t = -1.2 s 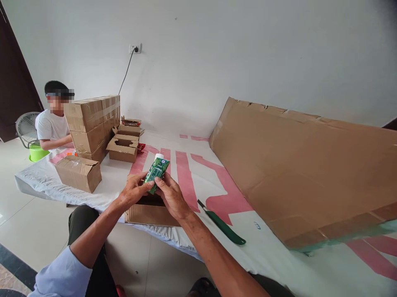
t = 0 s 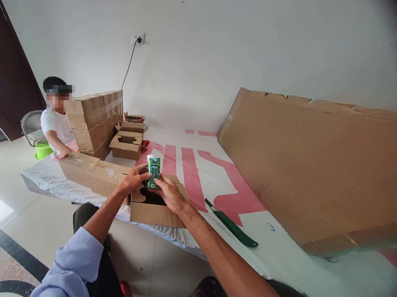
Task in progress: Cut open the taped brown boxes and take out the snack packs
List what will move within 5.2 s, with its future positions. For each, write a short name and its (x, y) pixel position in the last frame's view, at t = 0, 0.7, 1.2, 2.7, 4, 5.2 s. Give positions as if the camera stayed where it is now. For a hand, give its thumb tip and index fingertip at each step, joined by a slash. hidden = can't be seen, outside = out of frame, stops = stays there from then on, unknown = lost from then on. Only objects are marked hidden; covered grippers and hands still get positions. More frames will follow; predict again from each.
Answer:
small green snack pack: (153, 172) (154, 171) (160, 169) (159, 169) (173, 168) hidden
open brown cardboard box: (158, 206) (158, 206) (158, 206) (158, 206) (140, 156) (125, 159)
left hand: (154, 176)/(157, 168) (156, 175)/(159, 168) (157, 181)/(160, 169) (156, 183)/(156, 171) (124, 165)/(126, 167) (114, 162)/(116, 163)
right hand: (151, 179)/(149, 174) (153, 178)/(151, 174) (157, 177)/(156, 172) (159, 175)/(156, 172) (173, 173)/(172, 169) unknown

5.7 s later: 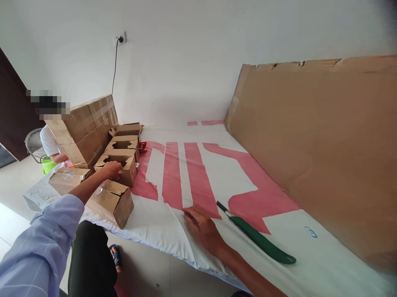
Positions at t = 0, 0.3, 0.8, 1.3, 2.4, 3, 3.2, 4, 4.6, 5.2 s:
open brown cardboard box: (119, 168) (120, 165) (124, 153) (126, 148) (121, 155) stops
taped brown cardboard box: (110, 203) (110, 203) (110, 203) (110, 203) (110, 202) (152, 217) (152, 217) (153, 217) (152, 218) (150, 220)
green utility knife: (257, 237) (257, 237) (257, 237) (257, 237) (257, 237) (257, 237) (253, 233) (254, 233) (208, 204) (153, 201)
left hand: (117, 179)/(120, 173) (119, 170)/(119, 168) (124, 158)/(123, 155) (126, 153)/(126, 150) (96, 186)/(96, 185) (118, 206)/(122, 202) (121, 207)/(122, 204) (124, 209)/(123, 205) (126, 210)/(129, 202) (127, 211)/(131, 202)
right hand: (185, 214)/(181, 214) (187, 216)/(181, 217) (189, 217)/(183, 216) (190, 216)/(184, 216) (187, 220)/(184, 222) (224, 223)/(222, 219) (238, 230)/(240, 223) (246, 234)/(252, 235) (199, 208)/(202, 208) (152, 205)/(152, 207)

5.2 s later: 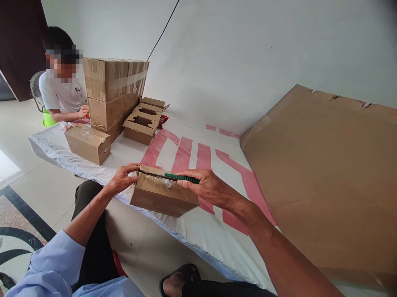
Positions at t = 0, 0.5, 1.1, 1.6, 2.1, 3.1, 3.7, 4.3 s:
taped brown cardboard box: (163, 192) (163, 191) (163, 191) (165, 188) (166, 185) (160, 184) stops
green utility knife: (176, 177) (173, 173) (222, 188) (223, 210) (226, 212) (232, 220) stops
left hand: (143, 179)/(148, 172) (144, 178)/(149, 172) (141, 178)/(147, 170) (143, 182)/(146, 164) (142, 195)/(146, 158) (139, 190)/(146, 158) (148, 178)/(148, 163) (131, 170)/(136, 166)
right hand: (177, 180)/(171, 182) (174, 177)/(174, 180) (222, 191)/(221, 193) (221, 214)/(220, 209) (226, 216)/(227, 212) (178, 189)/(179, 180) (183, 183)/(181, 174) (170, 187)/(167, 182)

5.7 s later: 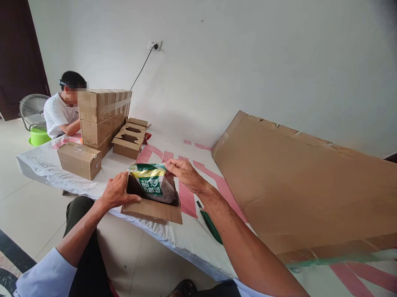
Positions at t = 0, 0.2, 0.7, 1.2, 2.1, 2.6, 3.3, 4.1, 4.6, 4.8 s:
green and clear bag of beans: (153, 183) (151, 170) (154, 157) (161, 158) (155, 161) (155, 161) (153, 160) (153, 158) (168, 162) (177, 166)
left hand: (139, 198)/(131, 174) (143, 184)/(138, 162) (153, 175)/(154, 160) (151, 172)/(149, 165) (146, 179)/(144, 171) (146, 178)/(146, 171) (146, 177)/(143, 171) (147, 175)/(144, 170) (156, 192)/(154, 175) (147, 221)/(154, 197)
right hand: (161, 164)/(165, 172) (170, 149)/(168, 157) (170, 162)/(157, 160) (166, 164)/(157, 162) (155, 173)/(153, 169) (156, 173)/(152, 168) (154, 175)/(150, 171) (157, 174)/(151, 171) (170, 180)/(168, 177) (178, 184)/(176, 181)

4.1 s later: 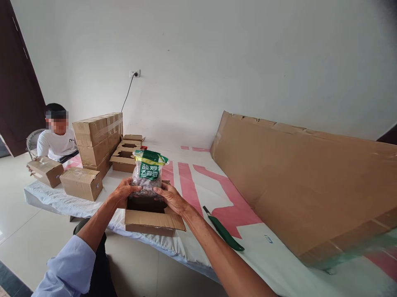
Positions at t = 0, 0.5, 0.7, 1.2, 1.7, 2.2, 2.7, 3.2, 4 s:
taped brown cardboard box: (152, 214) (152, 214) (156, 217) (161, 208) (146, 172) (137, 179) (129, 173) (128, 172) (134, 166)
green and clear bag of beans: (148, 172) (163, 173) (173, 177) (205, 175) (215, 180) (168, 181) hidden hidden hidden
left hand: (144, 189)/(142, 185) (155, 205)/(152, 188) (152, 237)/(157, 211) (149, 220)/(157, 220) (132, 181)/(138, 183) (120, 184)/(127, 187) (114, 180)/(120, 183) (123, 182)/(126, 180) (131, 171)/(133, 170)
right hand: (153, 187)/(149, 185) (166, 191)/(166, 188) (175, 194)/(175, 191) (200, 193)/(203, 191) (210, 196)/(215, 197) (173, 190)/(175, 191) (137, 173)/(139, 173) unknown

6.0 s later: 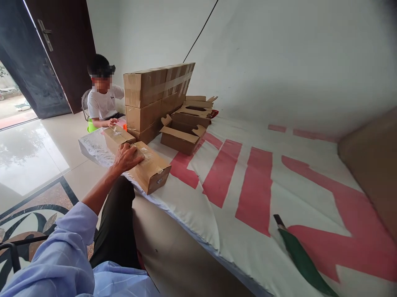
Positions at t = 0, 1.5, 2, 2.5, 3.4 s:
taped brown cardboard box: (148, 167) (179, 179) (179, 179) (179, 179) (185, 185)
left hand: (143, 157)/(138, 152) (160, 162)/(158, 157) (154, 159)/(156, 158) (155, 162)/(157, 159) (167, 163)/(174, 162)

